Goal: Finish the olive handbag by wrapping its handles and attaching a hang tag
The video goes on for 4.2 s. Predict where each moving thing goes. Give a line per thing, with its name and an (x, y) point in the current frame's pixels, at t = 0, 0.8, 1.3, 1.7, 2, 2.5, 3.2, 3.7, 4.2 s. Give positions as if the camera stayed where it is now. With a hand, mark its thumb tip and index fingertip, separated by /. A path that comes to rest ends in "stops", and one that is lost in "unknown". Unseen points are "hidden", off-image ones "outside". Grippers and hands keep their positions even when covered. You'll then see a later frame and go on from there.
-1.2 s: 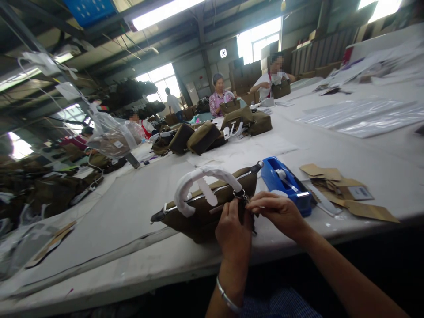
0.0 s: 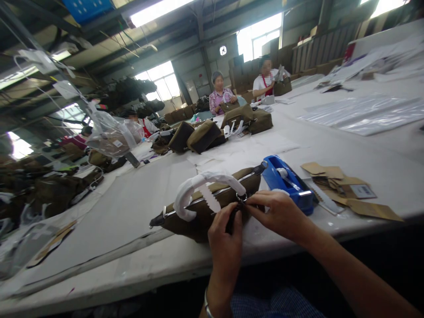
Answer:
dark flower charm with tassel: (244, 210) (246, 217) (249, 213) (252, 211) (257, 214) (252, 212) stops
left hand: (238, 213)/(239, 204) (240, 201)/(241, 199) (230, 207)/(234, 208) (242, 209)/(244, 204) (256, 212)/(262, 212) (257, 213)/(248, 202) (253, 216)/(249, 202) (252, 215)/(254, 210) (244, 215)/(236, 201)
right hand: (247, 205)/(243, 209) (246, 205)/(241, 202) (265, 206)/(262, 199) (291, 201)/(286, 197) (278, 206)/(271, 200) (260, 211)/(262, 205) (259, 213)/(258, 211) (258, 212)/(255, 212) (258, 207)/(257, 201)

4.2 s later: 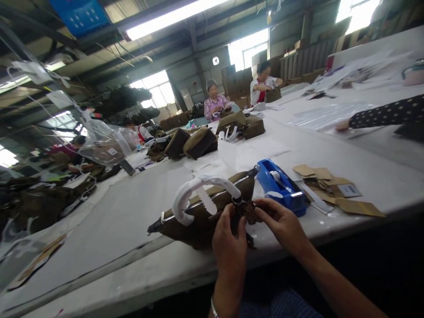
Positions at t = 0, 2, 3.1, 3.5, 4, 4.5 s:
dark flower charm with tassel: (246, 213) (233, 209) (240, 212) (238, 217) (250, 225) (250, 226)
white wrapping sheet: hidden hidden (290, 261) (302, 260) (270, 245) (267, 235)
left hand: (240, 218)/(233, 205) (234, 209)/(237, 212) (243, 217)/(238, 208) (241, 216)/(242, 222) (253, 225)/(257, 226) (251, 227)/(257, 230)
right hand: (253, 209)/(252, 204) (292, 149)/(285, 154) (323, 245)/(283, 221) (295, 225)/(284, 221) (259, 218)/(253, 223) (247, 217)/(241, 214)

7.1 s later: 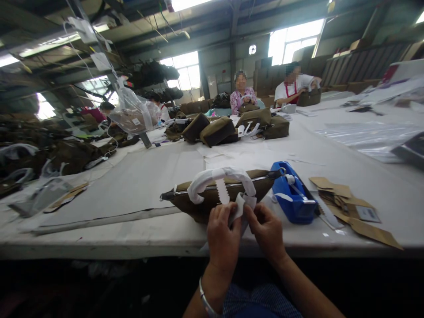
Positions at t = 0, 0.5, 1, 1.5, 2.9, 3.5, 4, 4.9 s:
white wrapping sheet: (241, 215) (244, 211) (239, 228) (242, 232) (240, 227) (239, 223) (239, 223) (238, 226)
strip of clear tape: hidden hidden hidden hidden (292, 183) (306, 184) (310, 209) (253, 215)
left hand: (236, 214)/(237, 207) (240, 216)/(244, 205) (231, 211)/(233, 207) (247, 213)/(249, 214) (247, 214)/(241, 210) (247, 211)/(242, 208) stops
right hand: (245, 207)/(249, 218) (246, 210)/(249, 219) (247, 205)/(248, 217) (249, 207)/(250, 216) (289, 192)/(286, 193) (311, 189)/(310, 191) (308, 209)/(307, 214) (253, 221)/(252, 223)

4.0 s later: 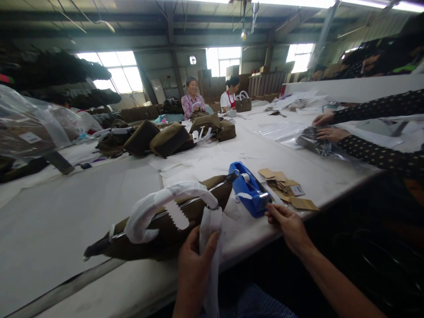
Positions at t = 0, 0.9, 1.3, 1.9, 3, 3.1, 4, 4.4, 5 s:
strip of clear tape: (267, 203) (223, 238) (213, 217) (222, 218) hidden hidden hidden hidden hidden
strip of clear tape: hidden hidden hidden hidden hidden hidden (256, 183) (259, 188) (267, 202)
left hand: (218, 230)/(211, 224) (218, 232)/(214, 224) (217, 234)/(214, 226) (217, 232)/(214, 225) (221, 228)/(216, 229) (215, 232)/(215, 230) (213, 265)/(206, 255) (213, 263)/(207, 254) (214, 259)/(208, 253)
right hand: (266, 204)/(265, 207) (225, 247)/(224, 249) (214, 218)/(223, 227) (227, 216)/(224, 219) (219, 270)/(222, 276) (219, 265)/(222, 273) (259, 187)/(257, 189) (265, 194)/(264, 193) (268, 203)/(267, 205)

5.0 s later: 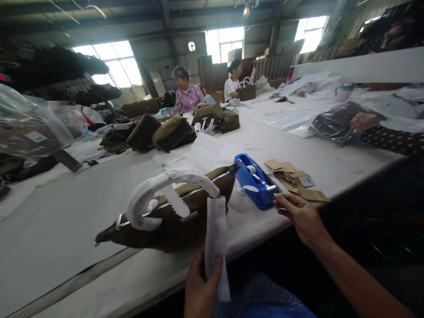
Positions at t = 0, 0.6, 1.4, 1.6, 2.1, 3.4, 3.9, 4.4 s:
white wrapping sheet: (217, 240) (217, 243) (217, 245) (218, 245) (221, 244) (239, 227) stops
strip of clear tape: (274, 194) (276, 207) (218, 254) (224, 250) (223, 261) hidden hidden hidden
brown paper hang tag: (315, 195) (315, 195) (315, 195) (315, 195) (315, 195) hidden (305, 188) (333, 182)
left hand: (220, 253)/(214, 245) (219, 258)/(213, 247) (220, 268)/(214, 249) (221, 269)/(215, 248) (226, 265)/(207, 239) unknown
right hand: (275, 196)/(274, 198) (274, 207)/(273, 209) (218, 252)/(232, 252) (221, 248)/(232, 252) (223, 256)/(221, 229) (299, 171)/(294, 169) (308, 193)/(300, 190) (317, 164)/(311, 169)

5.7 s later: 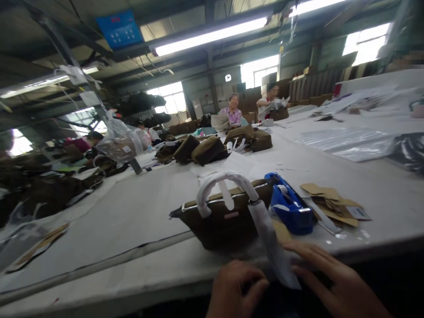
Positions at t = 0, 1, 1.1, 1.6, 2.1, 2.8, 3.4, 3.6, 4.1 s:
brown paper hang tag: (281, 233) (207, 230) (208, 231) (205, 251) (204, 241) (209, 238) (207, 235) (208, 235) (205, 235)
left hand: (263, 284)/(266, 286) (199, 212)/(210, 208) (197, 214)/(206, 211) (187, 222)/(187, 220) (193, 219)/(194, 217) (205, 223)/(207, 219) (203, 223)/(205, 220) (203, 224)/(205, 220) (208, 224)/(211, 222)
right hand: (291, 267)/(283, 249) (209, 211)/(207, 212) (213, 213)/(209, 213) (225, 234)/(221, 230) (212, 244)/(211, 226) (222, 226)/(217, 222) (216, 219)/(216, 218) (218, 216)/(217, 216) (214, 220)/(219, 213)

